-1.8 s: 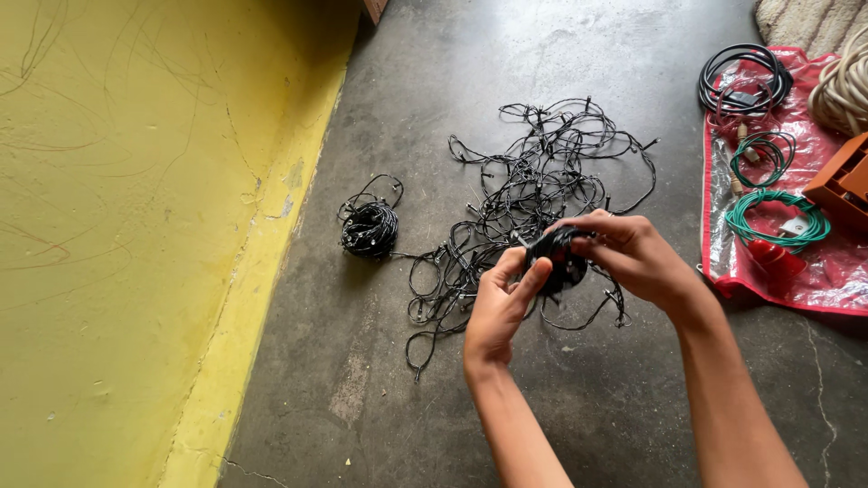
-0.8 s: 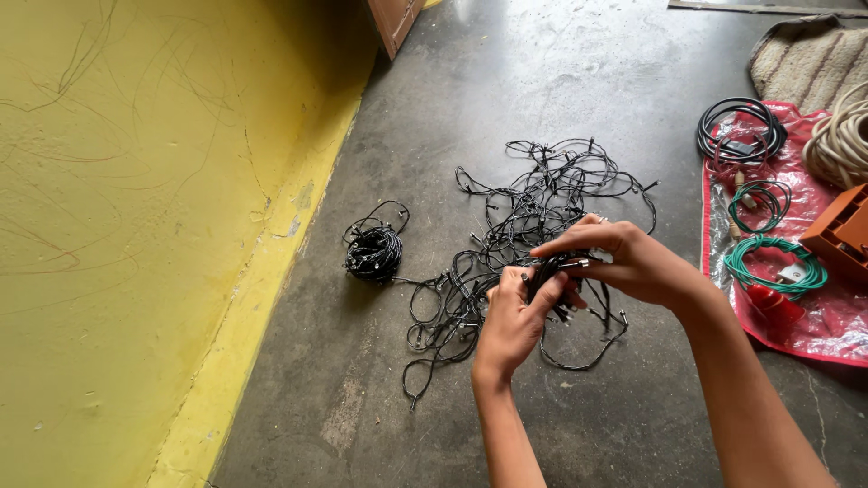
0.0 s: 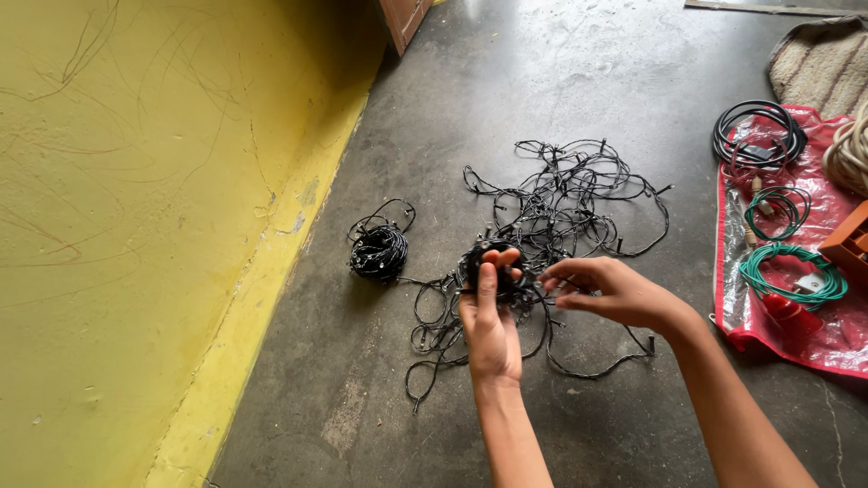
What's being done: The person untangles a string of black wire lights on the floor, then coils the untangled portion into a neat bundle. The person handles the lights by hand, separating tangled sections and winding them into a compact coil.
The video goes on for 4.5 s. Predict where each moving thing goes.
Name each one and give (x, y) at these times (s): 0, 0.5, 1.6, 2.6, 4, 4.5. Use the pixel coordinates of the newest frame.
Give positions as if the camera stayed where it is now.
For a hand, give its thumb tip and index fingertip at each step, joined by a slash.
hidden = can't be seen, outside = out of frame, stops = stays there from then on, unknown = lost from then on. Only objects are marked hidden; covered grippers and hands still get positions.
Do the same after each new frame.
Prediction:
black wire string lights: (496, 271) (432, 295) (410, 321) (556, 322) (551, 296) (537, 282)
left hand: (490, 269)/(501, 258) (401, 302)/(413, 282) (376, 315)/(394, 290) (547, 311)/(571, 329) (588, 307)/(579, 306) (542, 282)/(553, 301)
right hand: (556, 303)/(543, 279) (599, 270)/(591, 263) (613, 293)/(602, 285) (607, 226)/(598, 217) (568, 303)/(569, 268) (590, 291)/(590, 270)

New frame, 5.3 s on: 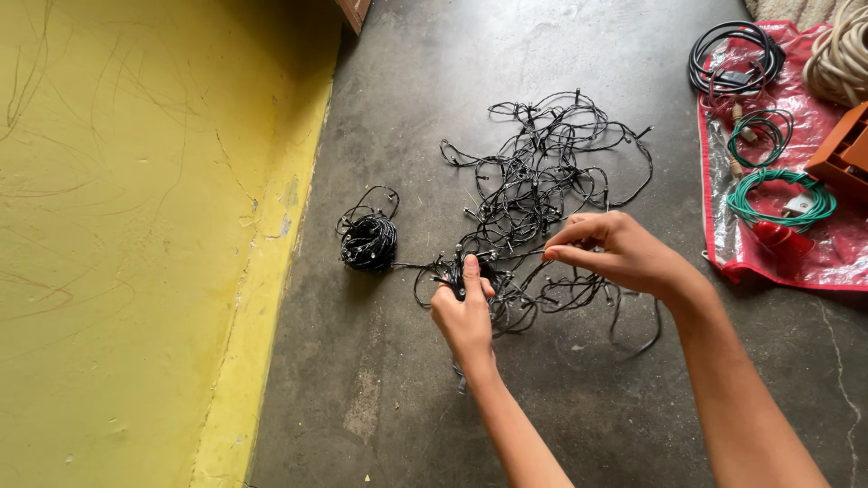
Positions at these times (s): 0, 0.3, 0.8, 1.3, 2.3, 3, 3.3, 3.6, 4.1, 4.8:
black wire string lights: (475, 277) (492, 279) (566, 343) (444, 265) (477, 279) (437, 266) (434, 289) (526, 316) (540, 303) (531, 306)
left hand: (468, 254)/(482, 287) (502, 265)/(503, 287) (582, 312)/(564, 349) (421, 276)/(449, 254) (442, 266)/(474, 274) (383, 286)/(402, 256) (352, 298)/(427, 252) (486, 274)/(527, 278) (533, 294)/(545, 304) (524, 287)/(523, 298)
right hand: (552, 260)/(548, 255) (576, 241)/(570, 230) (573, 216)/(564, 205) (577, 294)/(574, 287) (614, 207)/(595, 214) (576, 240)/(571, 245) (523, 330)/(505, 319) (522, 297)/(513, 284) (546, 276)/(522, 260) (539, 303)/(523, 290)

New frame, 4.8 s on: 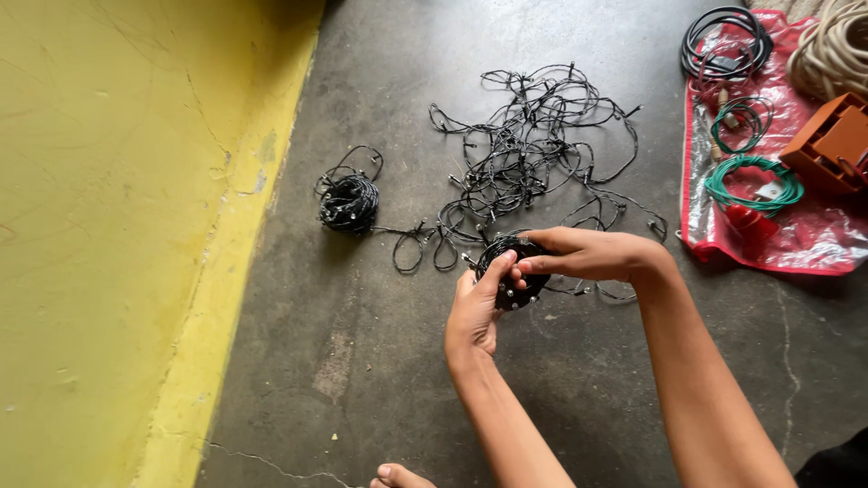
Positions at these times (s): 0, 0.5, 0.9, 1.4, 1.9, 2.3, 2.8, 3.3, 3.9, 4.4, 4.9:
black wire string lights: (513, 271) (424, 249) (380, 267) (411, 244) (448, 223) (401, 234) (459, 241) (530, 292) (441, 240) (413, 229) (463, 237)
left hand: (507, 252)/(505, 264) (389, 265)/(396, 249) (342, 288)/(349, 272) (361, 259)/(384, 240) (388, 231)/(428, 206) (351, 257)/(379, 216) (402, 237)/(477, 228) (462, 225)/(545, 287) (364, 253)/(429, 226) (344, 257)/(390, 202) (435, 238)/(453, 227)
right hand: (521, 268)/(506, 257) (521, 264)/(519, 262) (583, 164)/(560, 169) (572, 282)/(565, 205) (493, 242)/(491, 239) (509, 243)/(502, 275) (520, 264)/(507, 244) (548, 238)/(558, 211) (543, 208)/(555, 205) (537, 212)/(537, 210) (553, 189)/(502, 199)

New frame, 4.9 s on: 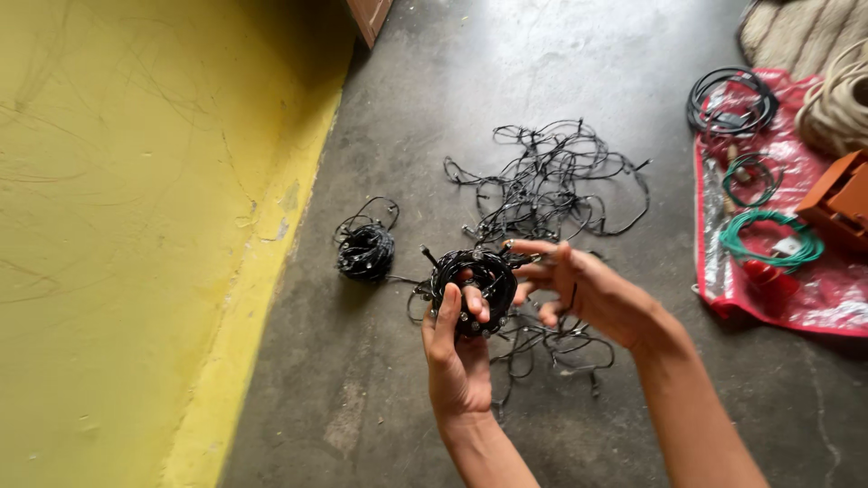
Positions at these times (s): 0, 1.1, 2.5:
black wire string lights: (475, 287) (530, 281) (482, 281)
left hand: (448, 290)/(465, 278) (493, 275)/(530, 279) (448, 273)/(471, 270)
right hand: (563, 240)/(511, 247) (558, 273)/(538, 265) (545, 258)/(535, 245)

